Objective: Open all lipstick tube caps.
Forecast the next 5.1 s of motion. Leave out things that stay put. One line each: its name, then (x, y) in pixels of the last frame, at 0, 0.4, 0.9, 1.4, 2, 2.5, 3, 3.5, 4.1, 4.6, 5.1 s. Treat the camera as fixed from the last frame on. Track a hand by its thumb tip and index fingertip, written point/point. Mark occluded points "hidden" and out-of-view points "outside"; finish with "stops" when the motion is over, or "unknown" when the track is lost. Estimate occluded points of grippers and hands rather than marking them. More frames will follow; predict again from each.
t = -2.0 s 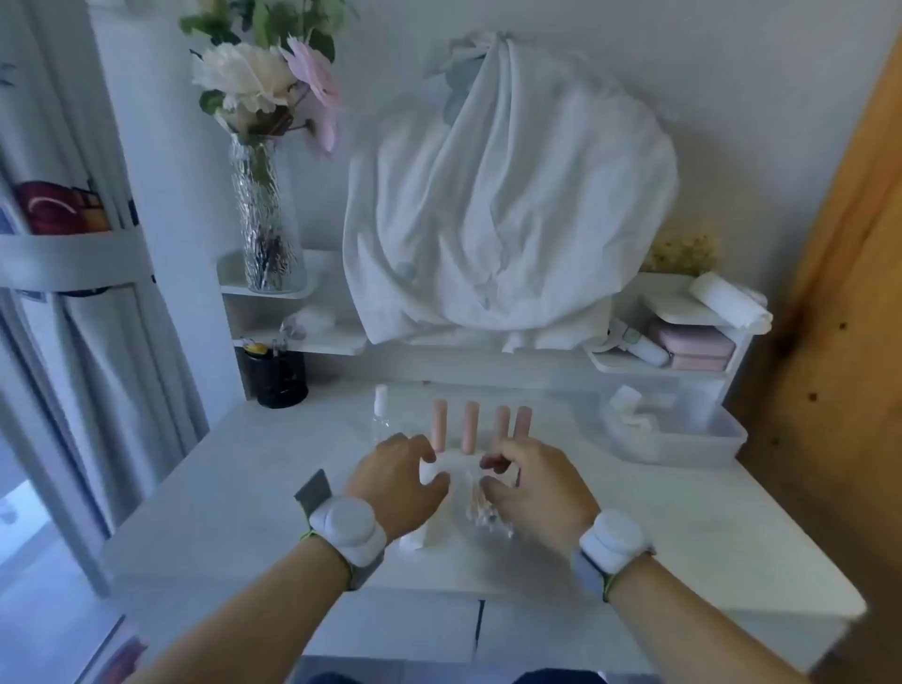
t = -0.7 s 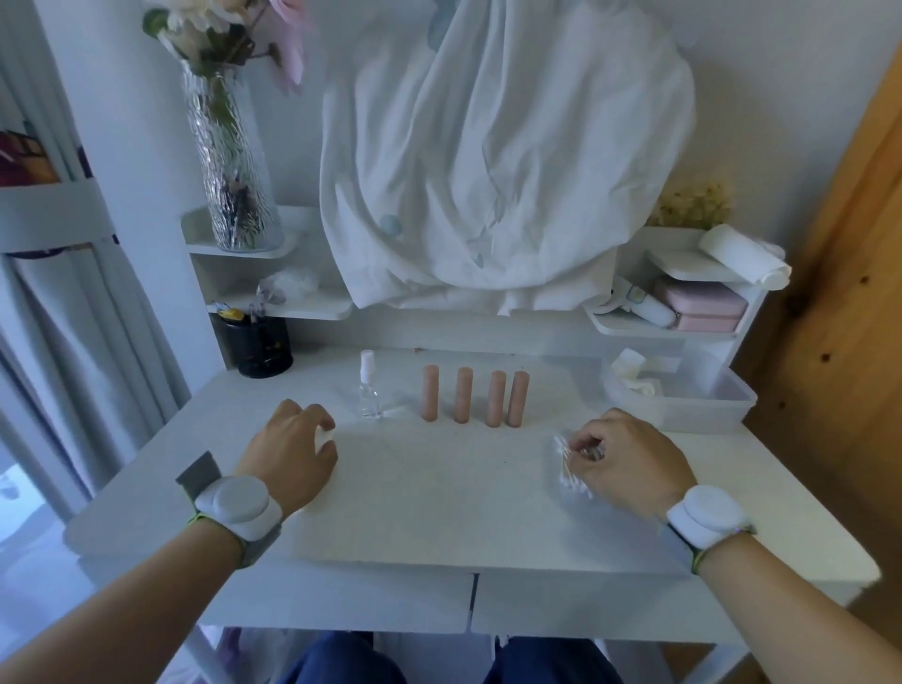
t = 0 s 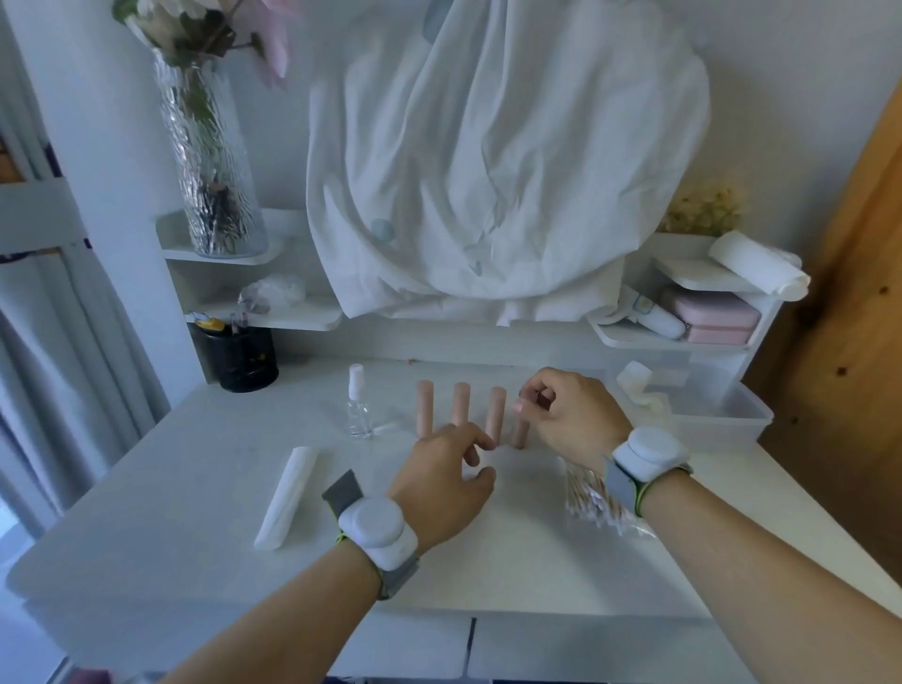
pink lipstick tube: (519, 437) (524, 457) (515, 450) (507, 443) (498, 436) (490, 430) (501, 430) (517, 414) stops
pink lipstick cap: (524, 408) (534, 429) (531, 427) (541, 411) (528, 449) (523, 455) stops
left hand: (487, 471)/(489, 451) (551, 455)/(534, 437) (532, 431)/(540, 428) (538, 446)/(518, 451) unknown
right hand: (516, 403)/(524, 404) (527, 419)/(535, 427) (521, 412)/(525, 429) (545, 383)/(539, 406) (517, 446)/(516, 442) (534, 420)/(514, 402) (514, 400)/(519, 410) (507, 397)/(512, 406) (505, 395)/(511, 409) (511, 397)/(514, 412) (513, 397)/(514, 409)

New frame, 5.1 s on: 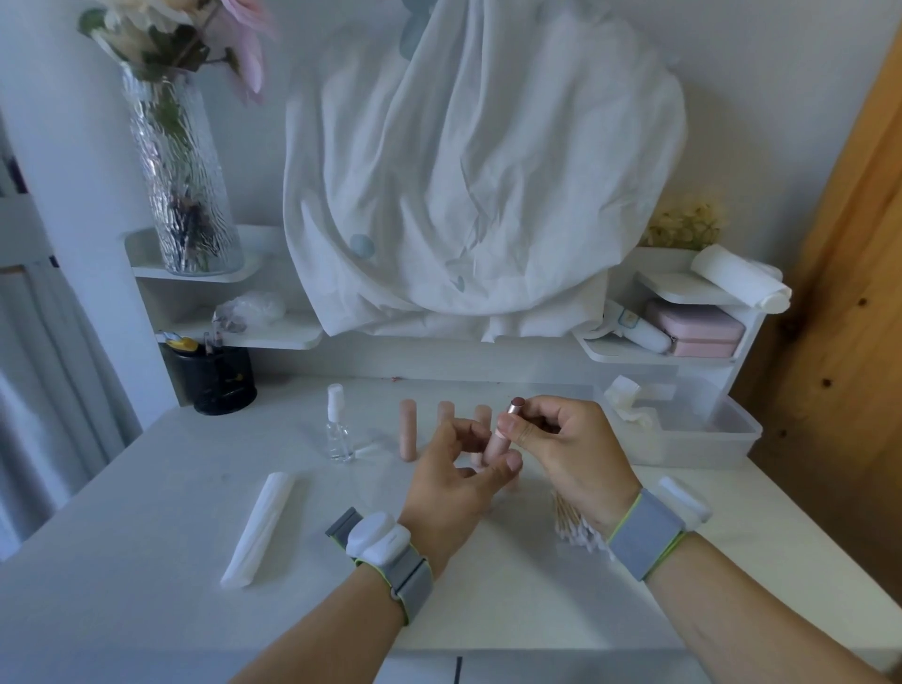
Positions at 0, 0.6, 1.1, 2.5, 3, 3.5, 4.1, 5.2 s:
pink lipstick tube: (500, 439) (506, 429) (524, 408) (516, 444) hidden hidden hidden hidden
pink lipstick tube: hidden hidden (481, 447) (481, 447) (456, 461) hidden hidden (427, 444)
pink lipstick cap: (482, 416) (482, 416) (482, 416) (482, 416) (464, 437) (459, 451) (459, 445) (483, 468)
left hand: (520, 456)/(499, 446) (496, 433)/(503, 455) (476, 451)/(481, 450) (464, 454)/(470, 436) (472, 450)/(468, 427) (459, 450)/(457, 490) (467, 442)/(471, 484) (422, 469)/(441, 448)
right hand: (498, 416)/(499, 428) (504, 412)/(500, 433) (524, 393)/(524, 420) (480, 400)/(482, 391) (460, 417)/(471, 435) (450, 432)/(456, 459) (448, 429)/(452, 453) (485, 455)/(477, 463)

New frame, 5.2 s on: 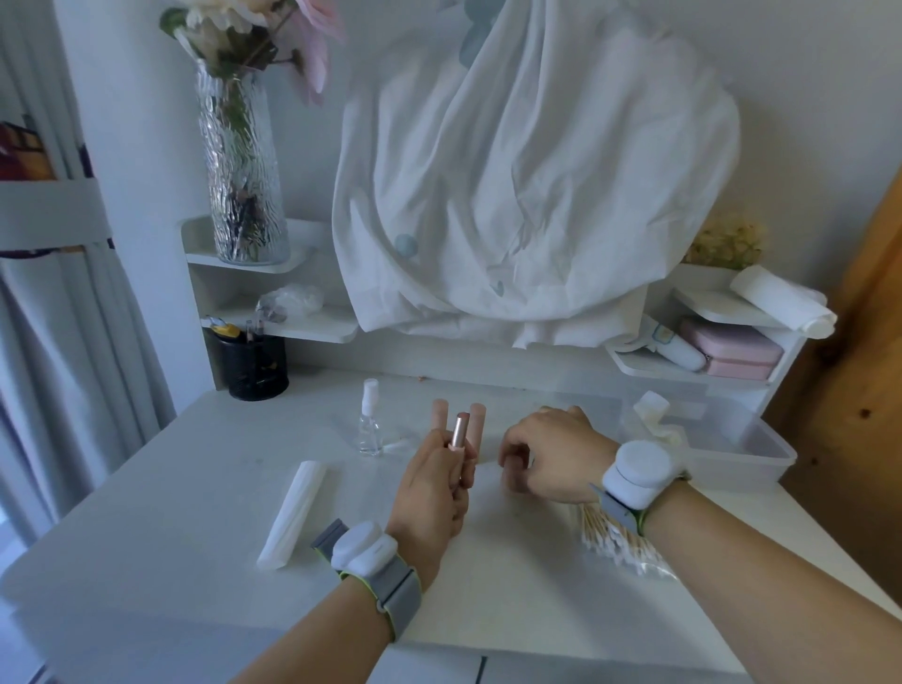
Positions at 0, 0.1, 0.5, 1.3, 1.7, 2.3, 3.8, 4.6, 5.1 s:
pink lipstick tube: (457, 444) (459, 444) (477, 442) (491, 442) (494, 443) (497, 440) (509, 443) (501, 438) (501, 438)
pink lipstick tube: (472, 442) (472, 442) (472, 442) (472, 442) (472, 442) (472, 442) (472, 442) (472, 442) (453, 451)
left hand: (452, 469)/(470, 449) (454, 466)/(474, 451) (494, 450)/(499, 442) (499, 448)/(492, 465) (478, 439)/(502, 456) (496, 445)/(493, 460) (473, 460)/(476, 451) (453, 470)/(461, 459) (462, 447)/(455, 432)
right hand: (515, 460)/(505, 468) (513, 462)/(504, 465) (479, 429)/(483, 431) (490, 420)/(492, 425) (495, 415)/(494, 422) (496, 413)/(496, 416) (511, 432)/(510, 428) (481, 410)/(468, 386) (468, 410)/(461, 407)

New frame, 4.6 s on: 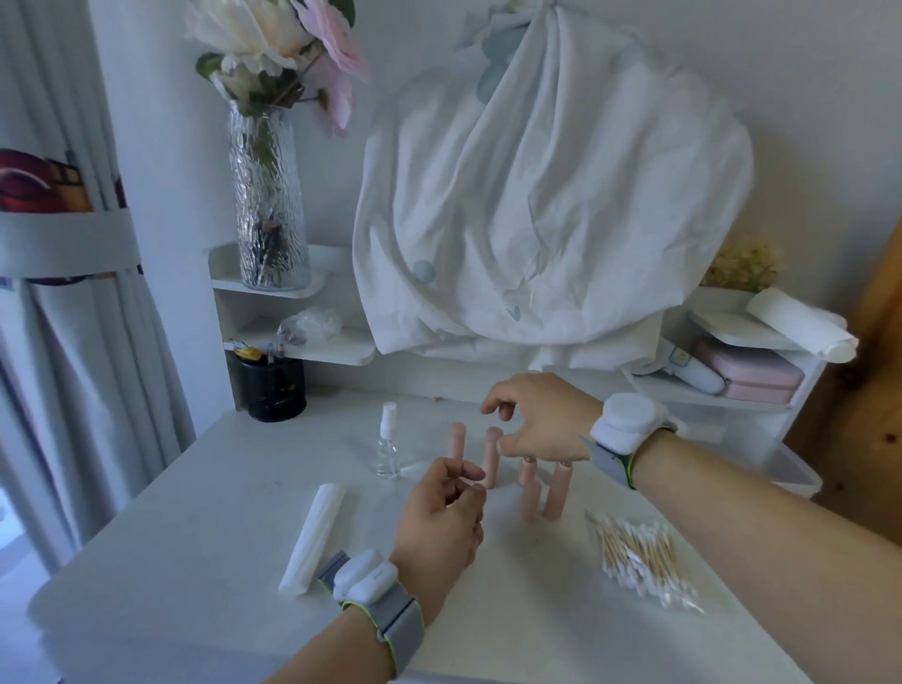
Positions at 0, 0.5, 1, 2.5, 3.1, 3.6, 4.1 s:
pink lipstick tube: (488, 477) (475, 476) hidden (440, 467) (445, 469) (455, 478) (468, 473)
pink lipstick cap: (492, 447) (485, 449) (483, 486) (497, 474) (493, 496) stops
left hand: (471, 494)/(479, 483) (480, 472)/(473, 456) (492, 485)/(498, 503) (435, 483)/(444, 487) (439, 485)/(448, 490) (465, 481)/(457, 475) (469, 470)/(476, 483)
right hand: (498, 434)/(485, 409) (486, 435)/(479, 431) (486, 474)/(482, 484) (499, 475)/(494, 475) (486, 494)/(482, 466) (468, 466)/(473, 458) (472, 463)/(476, 456)

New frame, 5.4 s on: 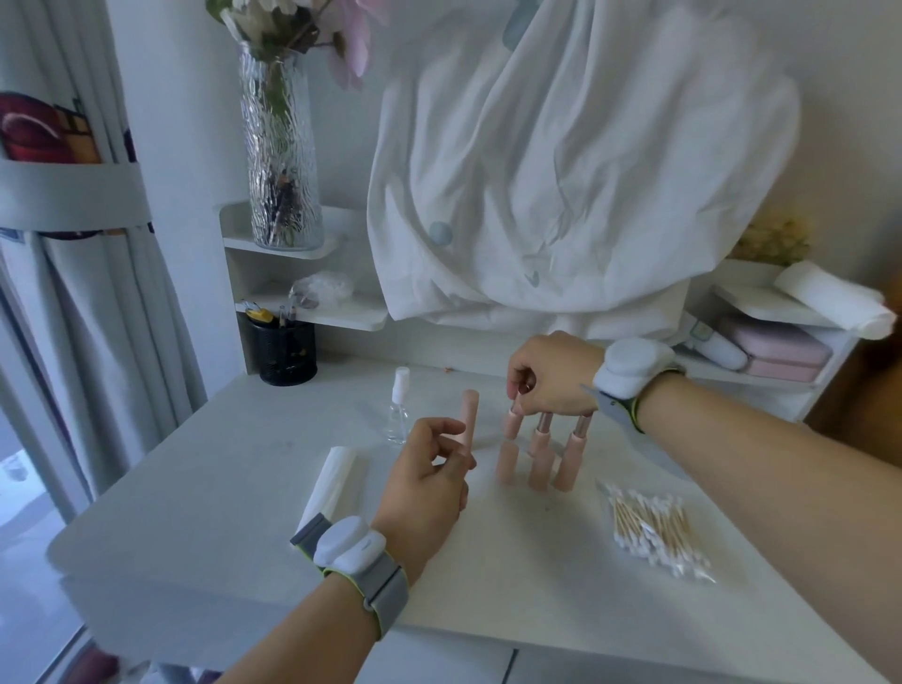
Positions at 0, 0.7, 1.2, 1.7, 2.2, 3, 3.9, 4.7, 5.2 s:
pink lipstick tube: (465, 437) (465, 437) (461, 439) (463, 446) (473, 476) (503, 457) (431, 419) (454, 421) (460, 423)
pink lipstick cap: (469, 408) (469, 408) (466, 408) (490, 429) (509, 471) (530, 452) (477, 463) stops
left hand: (458, 453)/(465, 432) (460, 455)/(461, 428) (450, 451)/(449, 433) (481, 435)/(482, 454) (497, 463)/(494, 487) (505, 440)/(465, 492) (430, 440)/(442, 445) (466, 430)/(456, 434) (464, 432)/(475, 440)
right hand: (514, 404)/(511, 395) (507, 416)/(502, 403) (465, 403)/(462, 396) (494, 405)/(494, 425) (515, 453)/(498, 475) (546, 433)/(530, 450) (477, 447)/(460, 449) (452, 399)/(461, 404) (452, 394)/(464, 411)

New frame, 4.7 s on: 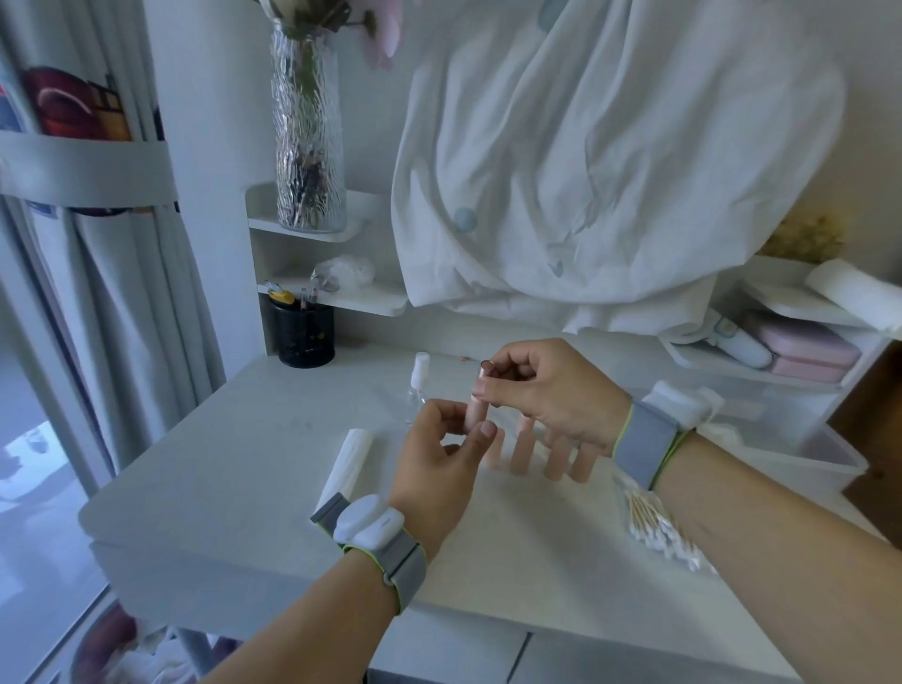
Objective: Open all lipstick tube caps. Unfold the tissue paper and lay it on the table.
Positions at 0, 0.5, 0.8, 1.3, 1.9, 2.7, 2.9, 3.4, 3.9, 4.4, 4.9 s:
folded white tissue: (342, 474) (342, 474) (342, 474) (342, 474) (342, 474) (342, 474) (342, 474) (342, 474) (344, 472) (362, 461) (374, 459)
pink lipstick tube: (478, 406) (484, 408) (484, 407) (480, 407) (497, 403) stops
left hand: (486, 417)/(475, 420) (483, 419)/(494, 427) (484, 416)/(494, 420) (487, 412)/(481, 422) (450, 417)/(463, 415) (452, 428)/(468, 420) (457, 434)/(471, 422) (349, 422)/(356, 419) (355, 475)/(336, 451) (378, 450)/(357, 441) (349, 450)/(369, 440)
right hand: (474, 386)/(481, 391) (473, 380)/(484, 398) (475, 380)/(485, 398) (469, 384)/(477, 389) (490, 410)/(495, 391) (499, 386)/(496, 370) (506, 364)/(498, 347) (417, 437)/(404, 431) (377, 472)/(380, 478) (372, 436)/(377, 471) (387, 435)/(387, 472)

